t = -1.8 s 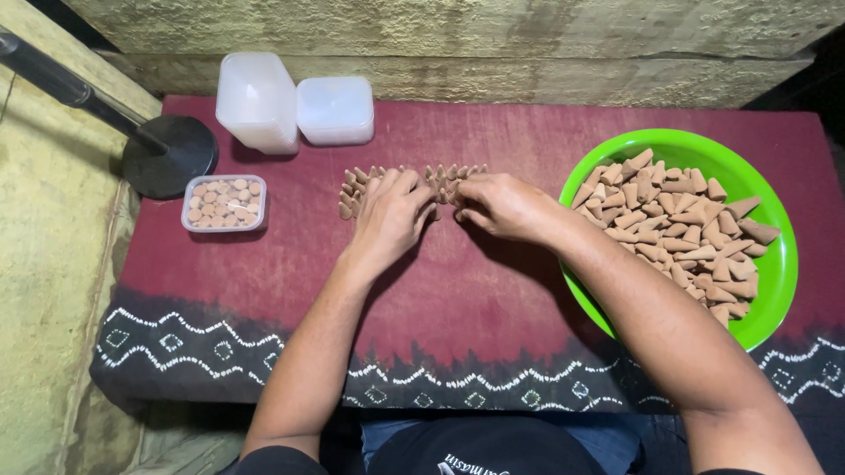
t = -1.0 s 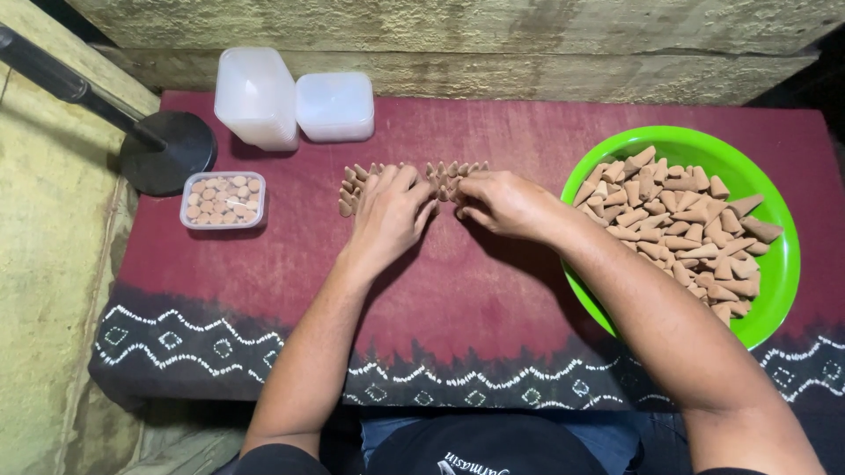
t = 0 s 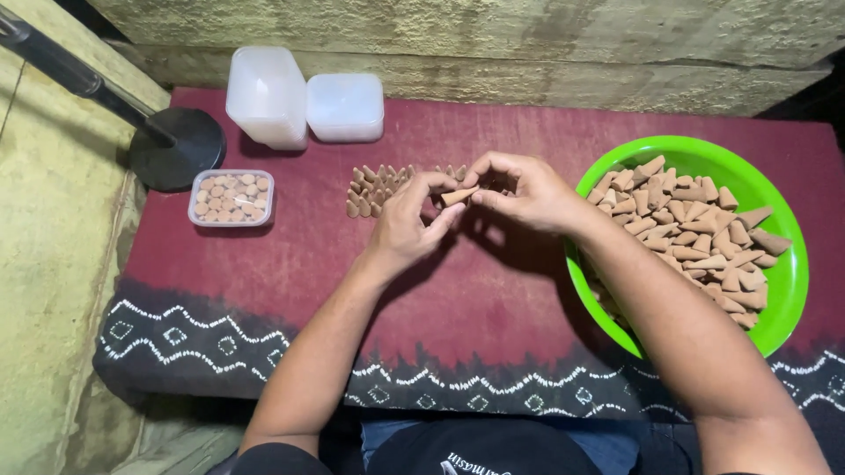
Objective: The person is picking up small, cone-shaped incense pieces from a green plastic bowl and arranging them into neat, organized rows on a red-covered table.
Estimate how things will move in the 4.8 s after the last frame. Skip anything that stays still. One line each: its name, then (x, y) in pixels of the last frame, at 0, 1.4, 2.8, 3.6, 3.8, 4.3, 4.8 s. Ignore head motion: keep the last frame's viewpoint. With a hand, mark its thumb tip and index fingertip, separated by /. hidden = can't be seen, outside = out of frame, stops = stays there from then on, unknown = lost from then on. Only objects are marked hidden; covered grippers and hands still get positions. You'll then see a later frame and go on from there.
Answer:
green plastic bowl of incense cones: (687, 248) (687, 248) (666, 246) (668, 252) stops
left hand: (463, 208)/(456, 184) (434, 189)/(435, 190) (645, 153)/(658, 136) (653, 140)/(628, 150) stops
right hand: (472, 196)/(467, 182) (457, 210)/(458, 201) (760, 158)/(744, 175) (701, 236)/(708, 201) (674, 260)/(684, 219) (658, 212)/(656, 176) (644, 340)/(651, 269)

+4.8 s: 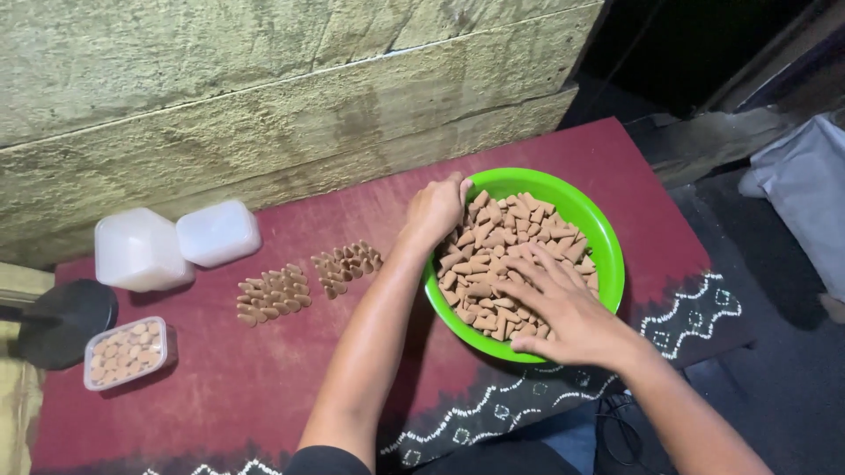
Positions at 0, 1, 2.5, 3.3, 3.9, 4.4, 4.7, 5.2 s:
left hand: (472, 183)/(464, 194) (468, 245)/(476, 224) (462, 217)/(472, 194) (470, 227)/(476, 216) (462, 215)/(461, 174) (476, 224)/(471, 186) (477, 225)/(471, 190) (477, 224)/(472, 193)
right hand: (509, 348)/(493, 288) (496, 281)/(508, 226) (541, 215)/(534, 193) (504, 285)/(498, 266) (461, 309)/(456, 270) (495, 299)/(475, 277) (564, 248)/(557, 227) (487, 244)/(484, 216)

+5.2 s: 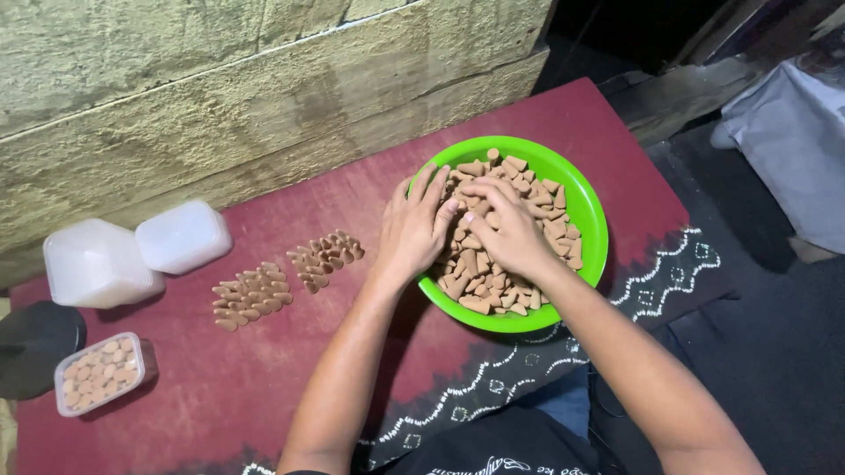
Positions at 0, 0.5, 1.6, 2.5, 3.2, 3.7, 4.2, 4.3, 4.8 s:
left hand: (455, 201)/(447, 169) (517, 314)/(536, 257) (496, 175)/(495, 162) (528, 261)/(526, 220) (523, 301)/(522, 289) (513, 296)/(512, 289) (517, 297)/(513, 289) (518, 297)/(514, 288) (476, 265)/(494, 252)
right hand: (467, 221)/(462, 192) (568, 208)/(564, 190) (588, 206)/(565, 196) (590, 214)/(571, 200) (566, 221)/(547, 211) (468, 214)/(465, 197) (503, 191)/(487, 180) (514, 186)/(493, 181) (553, 160)/(531, 143)

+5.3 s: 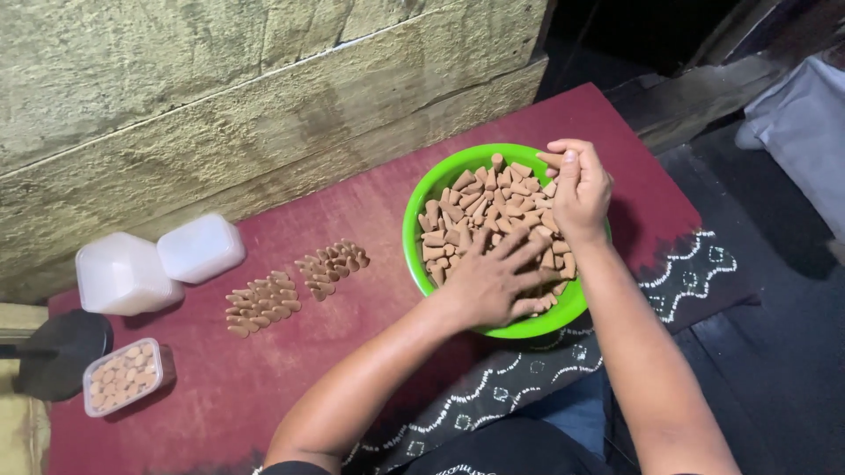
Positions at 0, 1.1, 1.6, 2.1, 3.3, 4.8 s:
brown incense cone: (551, 158) (550, 153) (531, 157) (527, 159) (519, 168) (447, 167)
brown incense cone: hidden hidden hidden (506, 164) (509, 165) (277, 293)
left hand: (547, 306)/(553, 277) (497, 203)/(492, 189) (498, 182)/(494, 170) (503, 163)/(507, 148) (507, 165)/(516, 156) (277, 296)/(276, 292)
right hand: (572, 150)/(547, 146) (562, 160)/(548, 144) (535, 166)/(545, 163) (535, 167)/(542, 152) (530, 175)/(530, 159) (452, 162)/(444, 157)

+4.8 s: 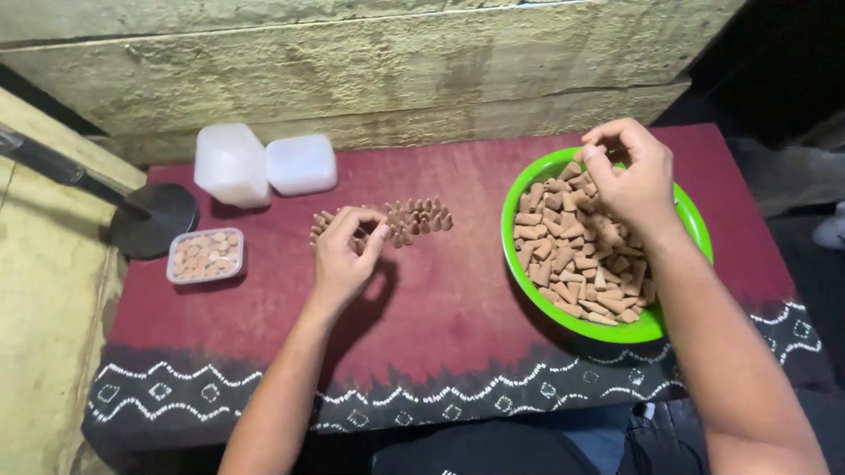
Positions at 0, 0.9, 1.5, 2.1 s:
brown incense cone: (582, 153) (428, 231) stops
left hand: (384, 224)/(384, 221) (407, 230)/(405, 222) (414, 237)/(411, 233) (420, 234)/(415, 230)
right hand: (589, 150)/(584, 143) (437, 229)/(434, 223) (440, 235)/(436, 233) (429, 232)/(432, 234)

